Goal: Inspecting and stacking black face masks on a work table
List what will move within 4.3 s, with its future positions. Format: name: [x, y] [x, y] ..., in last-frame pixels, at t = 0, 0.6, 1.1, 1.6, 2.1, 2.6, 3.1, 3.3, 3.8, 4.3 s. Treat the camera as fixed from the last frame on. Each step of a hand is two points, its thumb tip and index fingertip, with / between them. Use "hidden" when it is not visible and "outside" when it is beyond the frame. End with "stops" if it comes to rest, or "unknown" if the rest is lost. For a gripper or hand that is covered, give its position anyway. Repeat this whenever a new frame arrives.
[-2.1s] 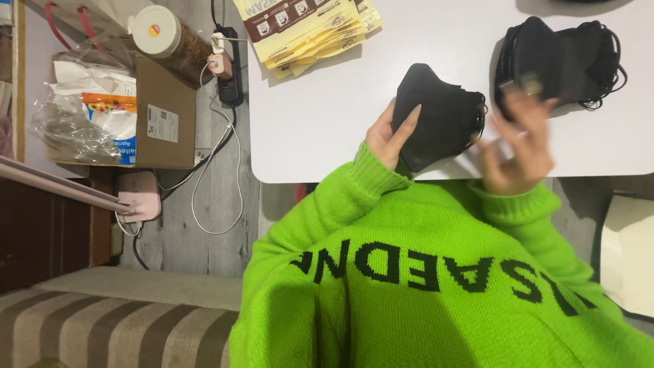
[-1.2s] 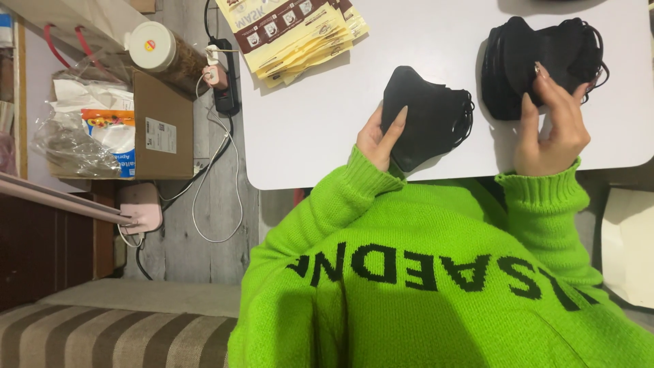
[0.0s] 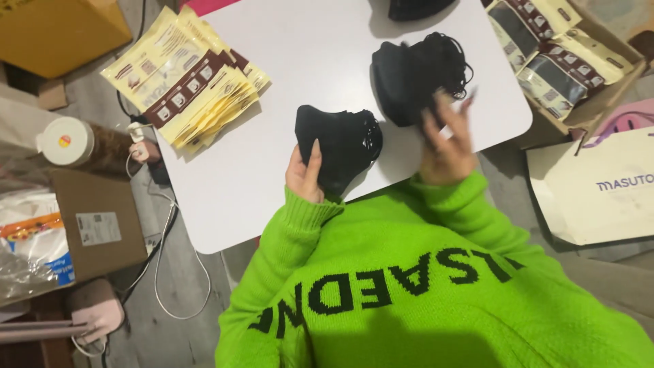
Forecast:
stack of black face masks: [336, 146] [321, 147] [336, 147] [339, 147] [340, 151] [343, 152] [343, 153] [343, 153] [344, 153] [336, 148]
black face mask: [427, 82] [352, 137] [343, 146] [343, 147] hidden hidden hidden hidden hidden hidden
black face mask: hidden [424, 76] [424, 76] [424, 76] [424, 76] [424, 76] [427, 79] [429, 80] [434, 80] [371, 117]
left hand: [316, 146]/[312, 129] [303, 150]/[300, 130] [302, 152]/[300, 134] [302, 155]/[304, 136] [318, 151]/[312, 135] stops
right hand: [427, 122]/[420, 116] [363, 167]/[340, 156] [353, 174]/[329, 168] [352, 182]/[329, 173] [387, 135]/[395, 104] [396, 125]/[401, 99] [412, 116]/[413, 99] [414, 115]/[415, 109] [431, 107]/[430, 92] [379, 145]/[368, 145]

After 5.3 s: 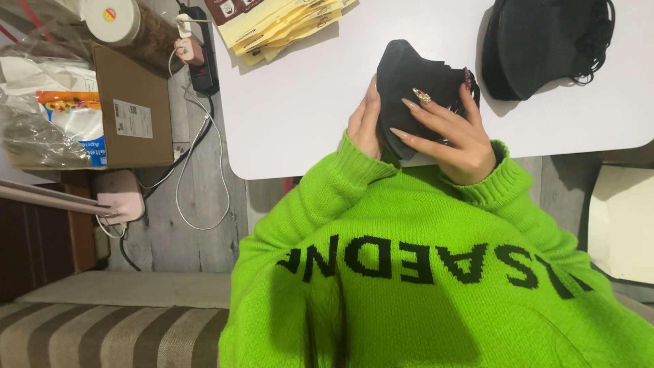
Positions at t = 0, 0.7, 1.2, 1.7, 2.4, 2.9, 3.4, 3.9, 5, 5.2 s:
stack of black face masks: [421, 97] [425, 100] [419, 105] [419, 107] [418, 107] [417, 107] [407, 104] [418, 102] [411, 110] [412, 111]
black face mask: [542, 43] [542, 43] [542, 43] [542, 43] [550, 43] [555, 44] [430, 92] [415, 103] hidden hidden
left hand: [377, 95]/[378, 71] [403, 99]/[400, 73] [398, 99]/[395, 81] [396, 101]/[394, 81] [395, 101]/[394, 82] [396, 101]/[394, 81] [386, 99]/[383, 77] [371, 95]/[379, 76] [389, 101]/[386, 77] [389, 100]/[386, 80]
right hand: [420, 138]/[398, 138] [418, 163]/[407, 144] [500, 85]/[536, 52] [511, 82]/[526, 59] [549, 84]/[548, 73] [538, 80]/[556, 71] [425, 136]/[401, 128] [424, 153]/[399, 138] [456, 137]/[458, 114] [523, 88]/[553, 60]

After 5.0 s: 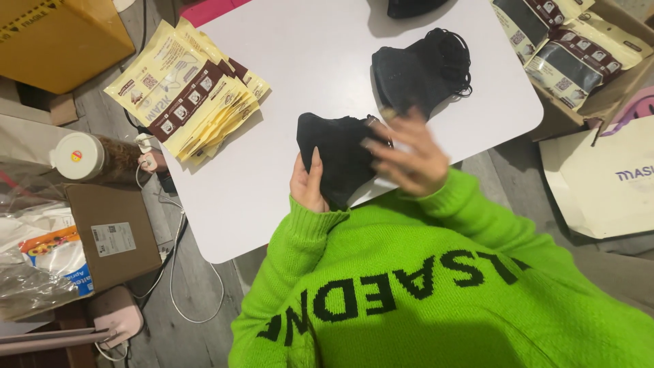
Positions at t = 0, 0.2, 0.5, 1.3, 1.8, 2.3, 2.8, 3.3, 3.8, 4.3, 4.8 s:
black face mask: [419, 74] [419, 74] [419, 74] [415, 78] [415, 78] [413, 89] [337, 147] [334, 151] hidden hidden hidden
left hand: [316, 155]/[309, 137] [317, 154]/[311, 137] [316, 153]/[313, 137] [317, 154]/[314, 137] [319, 154]/[314, 136] [319, 153]/[307, 133] [312, 153]/[301, 140] [303, 153]/[300, 135] [320, 153]/[308, 133] [311, 154]/[311, 136] [314, 155]/[312, 137]
right hand: [377, 167]/[369, 150] [412, 114]/[421, 89] [396, 123]/[403, 94] [403, 114]/[403, 95] [412, 106]/[414, 89] [408, 118]/[397, 116] [345, 173]/[324, 174] [337, 210]/[319, 180] [358, 184]/[365, 134] [396, 121]/[403, 90] [407, 109]/[408, 87]

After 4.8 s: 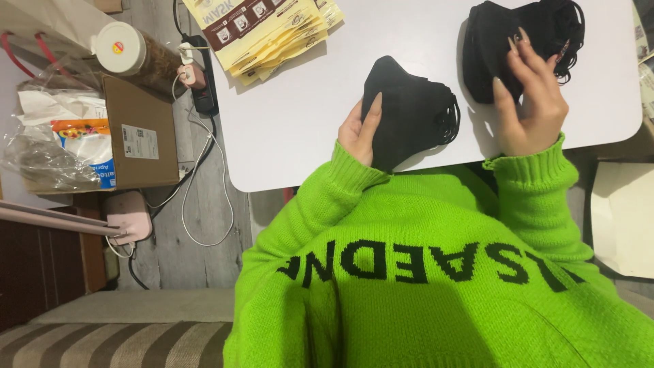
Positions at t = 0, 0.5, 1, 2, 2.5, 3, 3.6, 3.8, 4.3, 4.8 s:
black face mask: [523, 49] [529, 49] [555, 51] [408, 106] hidden hidden hidden hidden hidden hidden
left hand: [376, 107]/[376, 88] [378, 107]/[375, 87] [374, 105]/[369, 85] [363, 108]/[360, 90] [381, 106]/[371, 82] stops
right hand: [498, 81]/[510, 55] [520, 77]/[527, 51] [545, 84]/[554, 66] [394, 170]/[379, 139] [440, 120]/[461, 83] [487, 84]/[514, 50] [491, 83]/[512, 53] [495, 81]/[513, 52] [513, 73]/[519, 51] [544, 66]/[553, 44]

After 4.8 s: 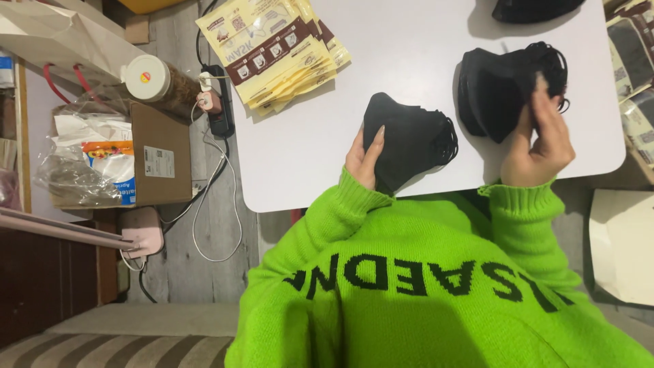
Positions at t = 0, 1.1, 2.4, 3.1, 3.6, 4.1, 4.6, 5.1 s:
stack of black face masks: [406, 139] [408, 135] [407, 139] [407, 138] [403, 136] [419, 153] stops
black face mask: [516, 92] [411, 139] hidden hidden hidden hidden hidden hidden
black face mask: hidden [506, 97] [514, 91] [554, 113] [404, 136] hidden hidden hidden
left hand: [380, 135]/[375, 115] [367, 135]/[367, 117] [377, 136]/[375, 116] [376, 136]/[371, 116] [390, 142]/[376, 118] [402, 181]/[408, 150] [413, 163]/[403, 137] [401, 158]/[402, 142]
right hand: [529, 107]/[534, 90] [403, 166]/[376, 160] [478, 116]/[504, 88] [531, 125]/[529, 121] [404, 185]/[385, 163] [431, 160]/[437, 119] [420, 161]/[440, 121] [429, 157]/[449, 123]

